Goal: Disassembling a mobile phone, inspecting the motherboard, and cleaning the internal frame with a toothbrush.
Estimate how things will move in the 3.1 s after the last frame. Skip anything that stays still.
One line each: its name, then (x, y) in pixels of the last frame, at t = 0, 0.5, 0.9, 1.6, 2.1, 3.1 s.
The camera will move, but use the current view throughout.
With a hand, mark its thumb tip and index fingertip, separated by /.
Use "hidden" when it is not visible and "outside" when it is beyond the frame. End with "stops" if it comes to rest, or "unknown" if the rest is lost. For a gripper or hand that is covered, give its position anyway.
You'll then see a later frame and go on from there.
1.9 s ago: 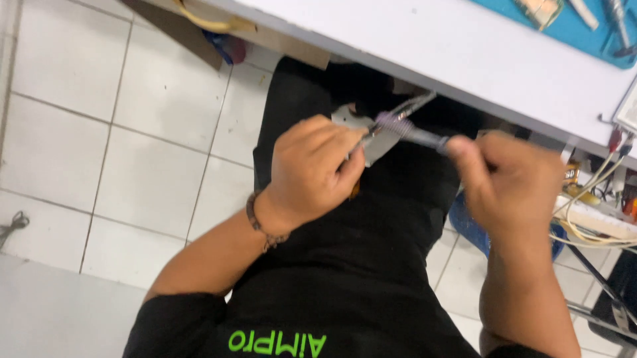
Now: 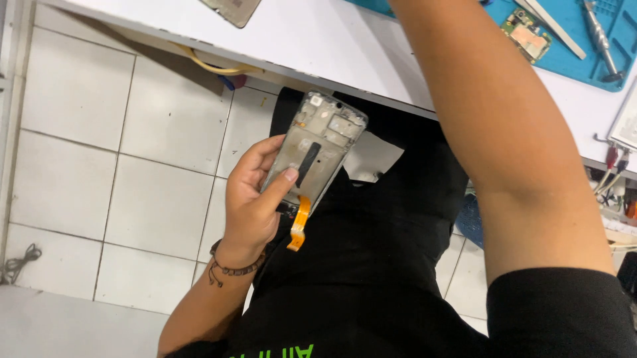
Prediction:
phone frame with orange flex cable: (314, 157) (321, 152) (368, 149) (406, 201) (439, 238) (443, 247)
green phone motherboard: (525, 37) (519, 42) (514, 46) (564, 159) (532, 215) (515, 223)
left hand: (295, 166)/(287, 139) (301, 166)/(296, 149) (358, 168)/(355, 132) (391, 220)/(387, 185) (418, 253)/(421, 216) (421, 262)/(423, 224)

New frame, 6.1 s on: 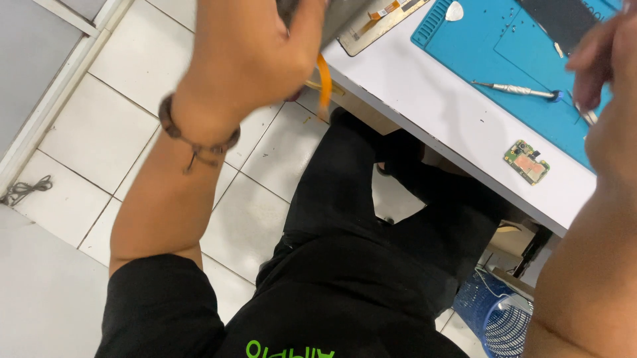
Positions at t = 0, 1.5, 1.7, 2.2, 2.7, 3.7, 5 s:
clear toothbrush with purple bristles: hidden (461, 225) (456, 222) (457, 221) (457, 224) (487, 225) (498, 217)
right hand: (619, 35)/(573, 66) (488, 240)/(479, 247) (485, 241)/(474, 245) (484, 235)/(476, 244) (485, 237)/(476, 246) (510, 239)/(499, 251) (525, 244)/(508, 253)

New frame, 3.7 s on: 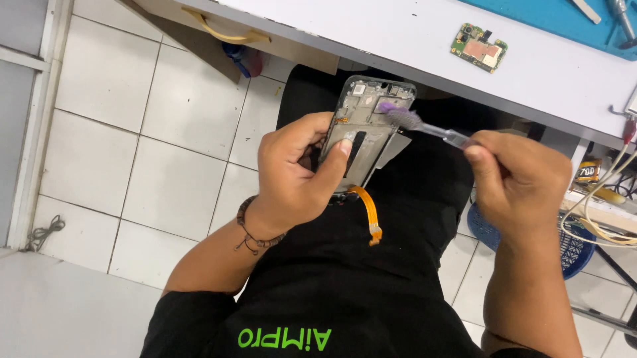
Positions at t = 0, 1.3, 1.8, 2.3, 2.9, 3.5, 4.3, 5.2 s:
phone frame with orange flex cable: (363, 136) (380, 141) (369, 138) (377, 152) (385, 158) stops
clear toothbrush with purple bristles: (445, 134) (453, 122) (446, 136) (456, 134) (465, 148) (457, 138) (459, 148) (452, 148)
left hand: (349, 142)/(355, 138) (359, 147)/(367, 136) (359, 142)/(367, 125) (362, 150)/(369, 149) (369, 161)/(370, 161) (370, 161)/(375, 163) (371, 163)/(371, 166) (372, 158)/(377, 153)
right hand: (470, 142)/(465, 159) (486, 141)/(475, 158) (477, 150)/(464, 161) (477, 148)/(464, 158) (492, 155)/(480, 170) (486, 154)/(478, 164) (484, 163)/(477, 173) (483, 159)/(473, 170)

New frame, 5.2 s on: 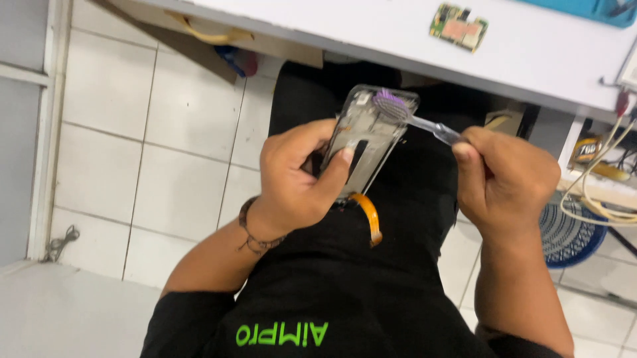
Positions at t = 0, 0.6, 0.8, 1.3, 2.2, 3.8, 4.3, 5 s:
phone frame with orange flex cable: (366, 144) (372, 142) (372, 144) (359, 133) (379, 138) (285, 99) (280, 86) (309, 90)
clear toothbrush with purple bristles: (436, 128) (436, 125) (437, 129) (443, 126) (419, 144) outside hidden hidden
left hand: (349, 143)/(355, 138) (351, 147)/(357, 144) (351, 143)/(353, 148) (342, 138)/(350, 128) (353, 141)/(362, 132) (273, 98)/(276, 89) (265, 96)/(268, 85) (294, 113)/(295, 105)
right hand: (466, 137)/(460, 149) (467, 138)/(462, 149) (470, 139)/(465, 152) (475, 141)/(465, 157) (454, 149)/(452, 157) outside unknown

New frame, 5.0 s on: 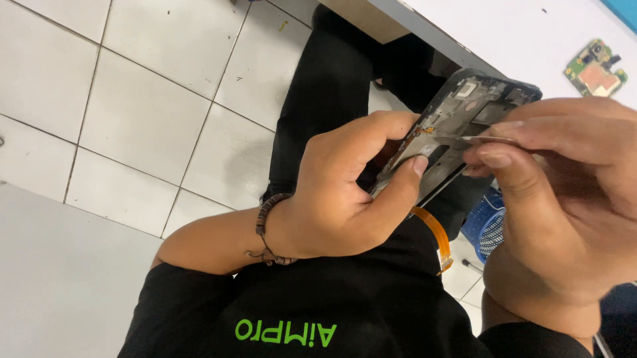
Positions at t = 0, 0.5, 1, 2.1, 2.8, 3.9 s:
phone frame with orange flex cable: (453, 139) (500, 192) (506, 199) (501, 196) (498, 195) (495, 191)
thin metal pry blade: (476, 139) (505, 191) (510, 197) (505, 195) stops
left hand: (420, 161)/(421, 148) (460, 218)/(478, 197) (469, 222)/(487, 205) (468, 217)/(482, 202) (466, 213)/(482, 199) (464, 213)/(480, 194)
right hand: (489, 139)/(514, 130) (505, 187)/(534, 190) (513, 191)/(541, 196) (514, 196)/(533, 190) (515, 191)/(537, 191) (510, 187)/(520, 184)

